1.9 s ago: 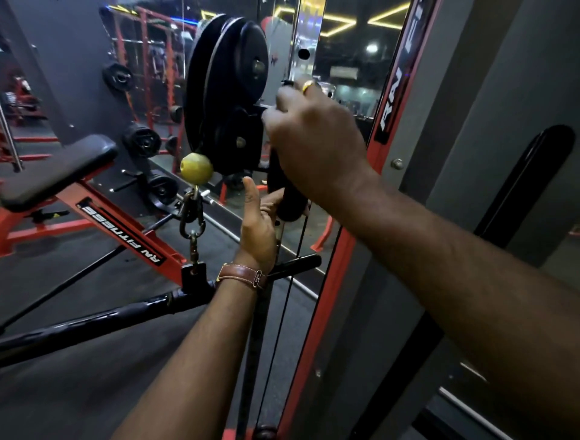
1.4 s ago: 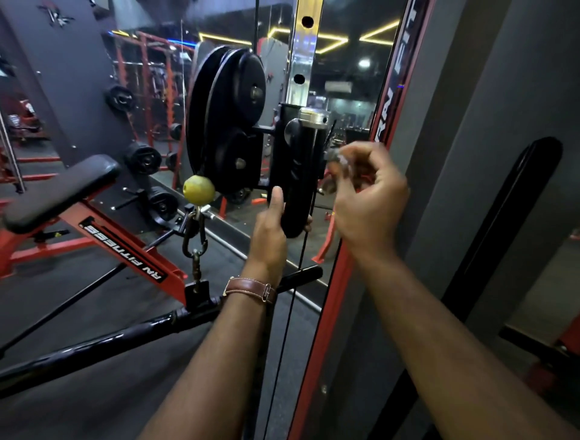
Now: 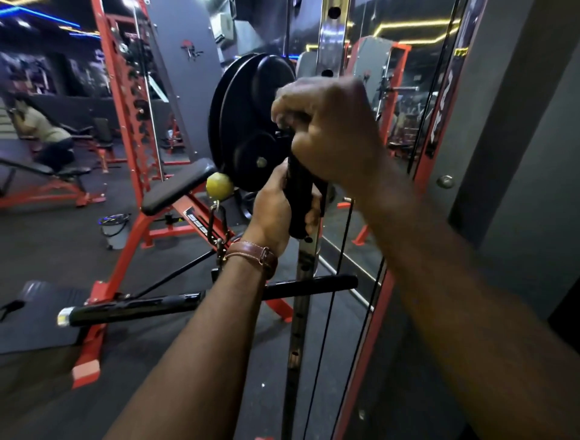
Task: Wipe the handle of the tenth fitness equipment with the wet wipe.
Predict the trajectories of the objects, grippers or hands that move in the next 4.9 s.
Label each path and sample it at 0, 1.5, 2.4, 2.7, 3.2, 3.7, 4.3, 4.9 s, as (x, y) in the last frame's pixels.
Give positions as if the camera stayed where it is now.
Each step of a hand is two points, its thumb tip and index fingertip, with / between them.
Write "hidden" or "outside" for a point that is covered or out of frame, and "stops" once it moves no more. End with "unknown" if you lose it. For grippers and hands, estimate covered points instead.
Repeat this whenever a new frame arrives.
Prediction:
crumpled grey wet wipe: (292, 118) hidden (286, 103) (289, 107) (318, 228) (315, 212) (316, 207) (365, 266)
left hand: (291, 159)/(319, 199) (280, 168)/(318, 171) (285, 177)/(325, 187) (283, 175)/(326, 183) (281, 190)/(323, 204) (291, 210)/(315, 207) (274, 218)/(314, 210) (357, 265)/(364, 263)
right hand: (299, 108)/(276, 111) (309, 126)/(315, 110) (308, 109)/(297, 100) (309, 107)/(299, 96) (315, 215)/(314, 199) (326, 215)/(311, 197) (314, 210)/(308, 197) (370, 280)/(375, 266)

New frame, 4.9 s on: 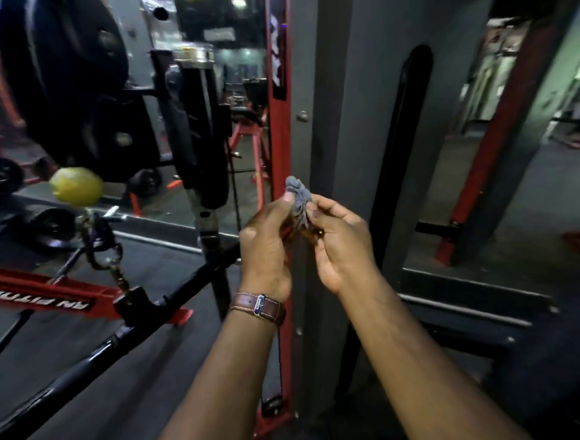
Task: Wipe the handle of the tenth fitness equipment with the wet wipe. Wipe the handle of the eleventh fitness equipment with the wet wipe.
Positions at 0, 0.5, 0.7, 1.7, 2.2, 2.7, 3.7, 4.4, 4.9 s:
crumpled grey wet wipe: (298, 201) (540, 302) outside hidden hidden hidden hidden hidden hidden
left hand: (294, 203)/(295, 200) (542, 302)/(550, 290) outside unknown
right hand: (305, 211)/(305, 198) (569, 316)/(565, 311) outside unknown

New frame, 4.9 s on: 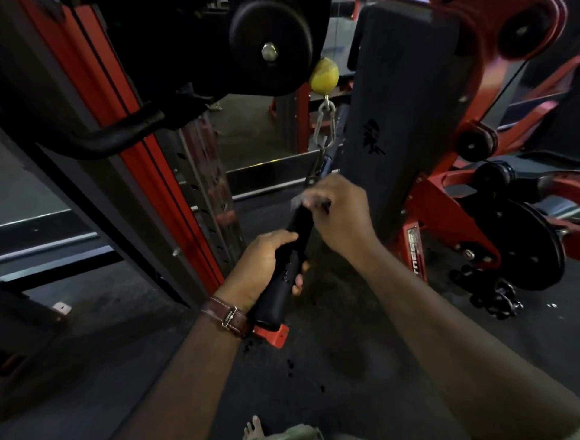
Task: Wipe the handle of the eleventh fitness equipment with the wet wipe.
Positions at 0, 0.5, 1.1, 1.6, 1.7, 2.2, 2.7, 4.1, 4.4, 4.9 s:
crumpled grey wet wipe: (302, 201) (291, 209) (297, 219) (324, 224) (333, 201) (332, 204) (331, 208) (315, 229) (306, 203) (297, 267)
left hand: (298, 236)/(303, 248) (315, 253)/(311, 244) (311, 250)/(304, 266) (312, 241)/(312, 264) (313, 240)/(312, 266) (313, 229)/(321, 262) (308, 229)/(317, 263) (266, 216)/(337, 247) (299, 278)/(322, 257) (296, 285)/(312, 268)
right hand: (308, 204)/(302, 204) (297, 205)/(293, 201) (311, 215)/(303, 214) (317, 224)/(310, 222) (318, 214)/(311, 207) (311, 225)/(299, 231) (330, 212)/(330, 204) (306, 228)/(300, 227) (300, 208)/(299, 211) (282, 266)/(279, 265)

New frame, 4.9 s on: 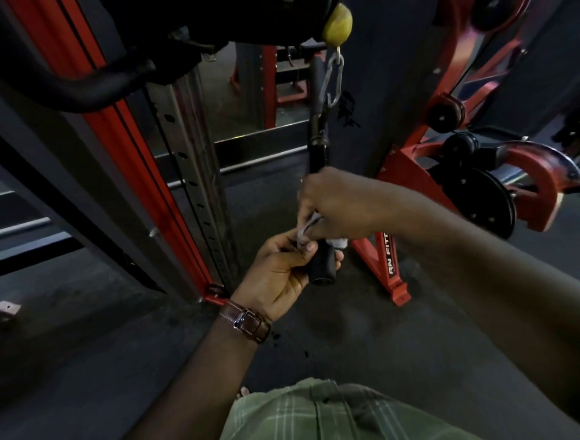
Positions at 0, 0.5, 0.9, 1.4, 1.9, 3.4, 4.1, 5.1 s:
crumpled grey wet wipe: (317, 230) (334, 199) (340, 178) (331, 202) (341, 205) (341, 227) (350, 228) (348, 251)
black straight cable bar: (318, 134) (328, 131) (337, 131) (340, 131) (337, 128) (336, 124) (328, 129) (312, 136)
left hand: (319, 247)/(331, 230) (319, 228)/(329, 209) (326, 225)/(325, 198) (320, 221)/(288, 193) (318, 222)/(293, 196) (322, 219)/(336, 216) (350, 180)/(351, 186) (352, 190)/(349, 193)
right hand: (302, 229)/(297, 229) (333, 198)/(330, 190) (335, 196)/(331, 190) (329, 214)/(322, 207) (334, 214)/(334, 207) (347, 226)/(334, 224) (355, 234)/(345, 225) (359, 248)/(346, 248)

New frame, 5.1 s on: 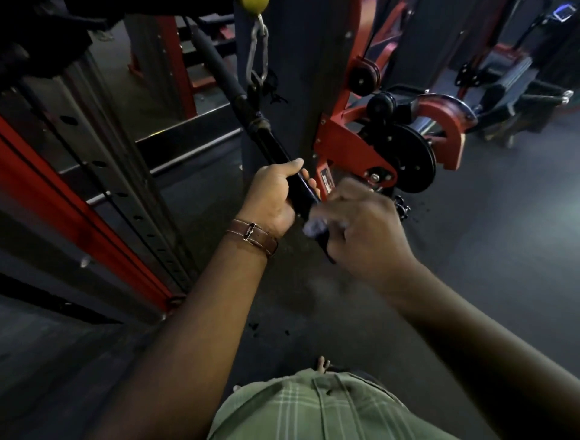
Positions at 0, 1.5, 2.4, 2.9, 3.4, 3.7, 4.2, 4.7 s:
crumpled grey wet wipe: (317, 226) (340, 240) (314, 178) (292, 164) (300, 197) (337, 213) (342, 158) (296, 85)
black straight cable bar: (251, 116) (269, 109) (281, 112) (278, 117) (282, 122) (281, 121) (278, 124) (267, 124)
left hand: (304, 165)/(302, 169) (299, 144)/(295, 152) (284, 146)/(319, 165) (282, 157)/(305, 167) (277, 161)/(306, 173) (279, 162)/(288, 179) (243, 188)/(236, 161) (257, 187)/(261, 168)
right hand: (326, 220)/(314, 224) (330, 244)/(315, 231) (317, 190)/(311, 175) (302, 172)/(295, 158) (305, 207)/(301, 202) (336, 208)/(330, 204) (346, 156)/(342, 146) (301, 90)/(299, 84)

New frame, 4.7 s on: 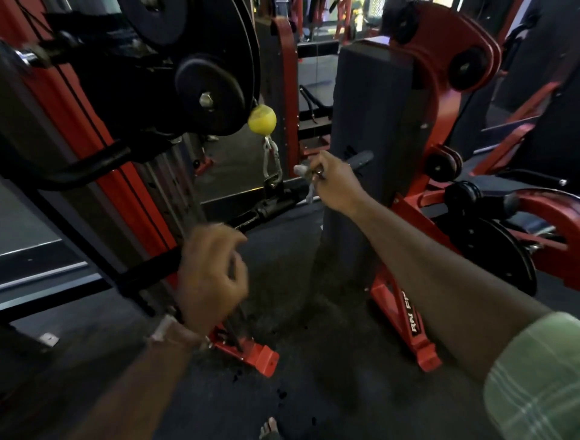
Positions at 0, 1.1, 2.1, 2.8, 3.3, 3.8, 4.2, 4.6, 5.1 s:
crumpled grey wet wipe: (308, 176) (291, 202) (287, 215) (297, 242) (309, 221) (316, 261) (288, 230) (285, 224) (310, 220)
black straight cable bar: (276, 204) (262, 228) (251, 237) (249, 234) (252, 238) (249, 239) (249, 239) (245, 237) (243, 235)
left hand: (235, 257)/(241, 242) (281, 213)/(283, 203) (277, 221)/(282, 210) (277, 220)/(288, 217) (281, 225)/(286, 210) (281, 229)/(278, 226) (277, 226)/(281, 226) (275, 227)/(271, 222) (273, 228)/(268, 223)
right hand: (313, 180)/(310, 176) (311, 209)/(306, 207) (309, 220)/(307, 214) (287, 239)/(288, 232) (308, 224)/(309, 218) (317, 255)/(312, 245) (297, 238)/(295, 225) (286, 230)/(283, 233) (325, 227)/(320, 230)

